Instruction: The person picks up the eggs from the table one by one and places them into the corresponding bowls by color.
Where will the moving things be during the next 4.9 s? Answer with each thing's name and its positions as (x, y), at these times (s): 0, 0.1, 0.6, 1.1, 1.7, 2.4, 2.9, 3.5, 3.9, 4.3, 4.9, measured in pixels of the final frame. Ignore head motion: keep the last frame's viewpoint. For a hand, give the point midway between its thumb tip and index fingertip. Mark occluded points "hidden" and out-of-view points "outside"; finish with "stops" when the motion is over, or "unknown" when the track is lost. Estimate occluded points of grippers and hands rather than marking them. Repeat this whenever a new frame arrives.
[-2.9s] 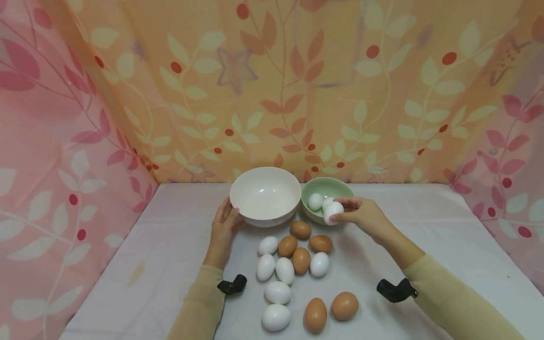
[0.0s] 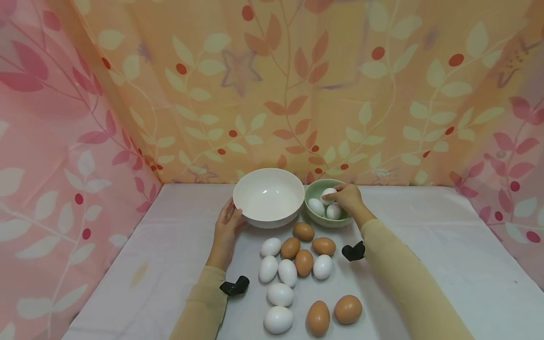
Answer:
right hand: (328, 194) (328, 194) (327, 196) (327, 197) (324, 197) (326, 221) (327, 233) (328, 246) (327, 252) (328, 257) (325, 262)

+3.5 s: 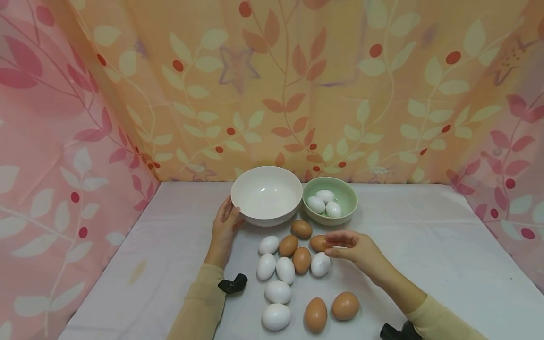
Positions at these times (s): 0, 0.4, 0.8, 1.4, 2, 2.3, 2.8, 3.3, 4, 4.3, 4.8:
white egg: (320, 264) (320, 264) (320, 264) (319, 265) (320, 264) (320, 265) (320, 266) (324, 260) (329, 235) (331, 226) (330, 212)
right hand: (326, 244) (325, 250) (326, 255) (322, 259) (318, 262) (317, 265) (317, 266) (320, 258) (327, 231) (329, 221) (328, 207)

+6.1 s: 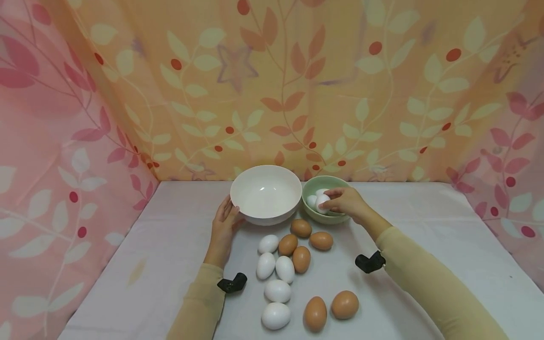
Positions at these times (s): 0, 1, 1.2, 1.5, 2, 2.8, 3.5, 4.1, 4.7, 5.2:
right hand: (321, 200) (319, 203) (321, 201) (323, 201) (328, 216) (330, 231) (328, 236) (324, 238) (321, 240) (318, 228)

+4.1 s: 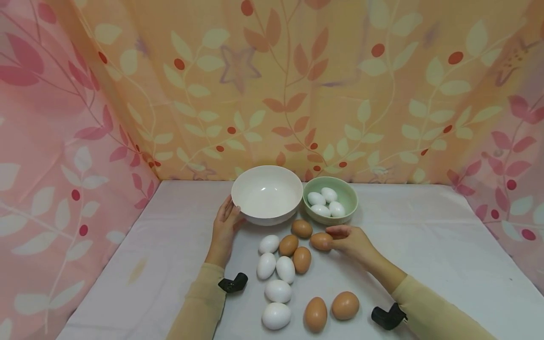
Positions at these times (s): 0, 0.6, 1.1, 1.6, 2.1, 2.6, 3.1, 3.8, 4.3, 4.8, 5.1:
brown egg: (321, 242) (321, 242) (320, 231) (302, 207) (281, 194) (267, 193) (261, 195) (259, 203) stops
right hand: (325, 238) (321, 241) (319, 229) (302, 204) (279, 191) (265, 189) (259, 193) (257, 201) (259, 206) (269, 194) (288, 204)

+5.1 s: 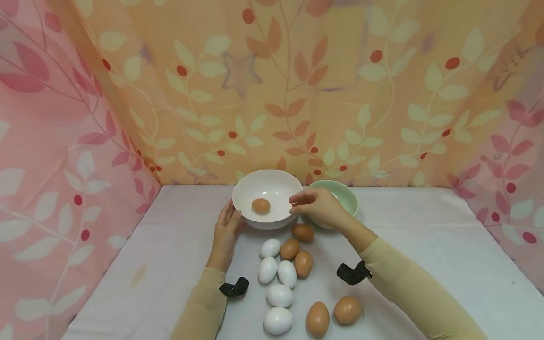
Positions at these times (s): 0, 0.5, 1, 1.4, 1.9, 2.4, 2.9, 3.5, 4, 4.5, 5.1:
brown egg: (348, 310) (348, 310) (348, 310) (348, 310) (348, 310) (348, 311) (344, 306) (327, 256) (309, 228) (295, 209) (278, 191)
right hand: (289, 207) (318, 241) (343, 270) (350, 285) (350, 300) (347, 309) (344, 302) (326, 254) (311, 224) (294, 206) (278, 188)

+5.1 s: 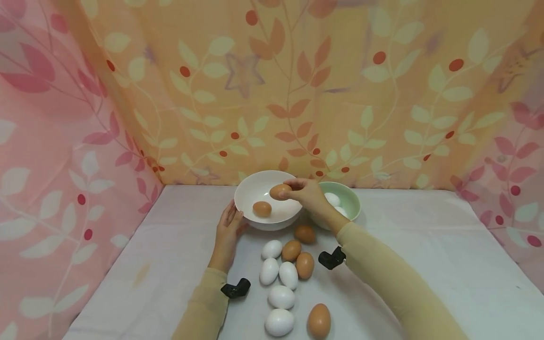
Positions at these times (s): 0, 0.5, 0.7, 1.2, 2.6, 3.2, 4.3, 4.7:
brown egg: (280, 192) (273, 189) (270, 188) (268, 190) (266, 202) (270, 198) stops
right hand: (280, 189) (271, 185) (269, 185) (266, 187) (266, 200) (281, 206) (320, 269) (323, 287)

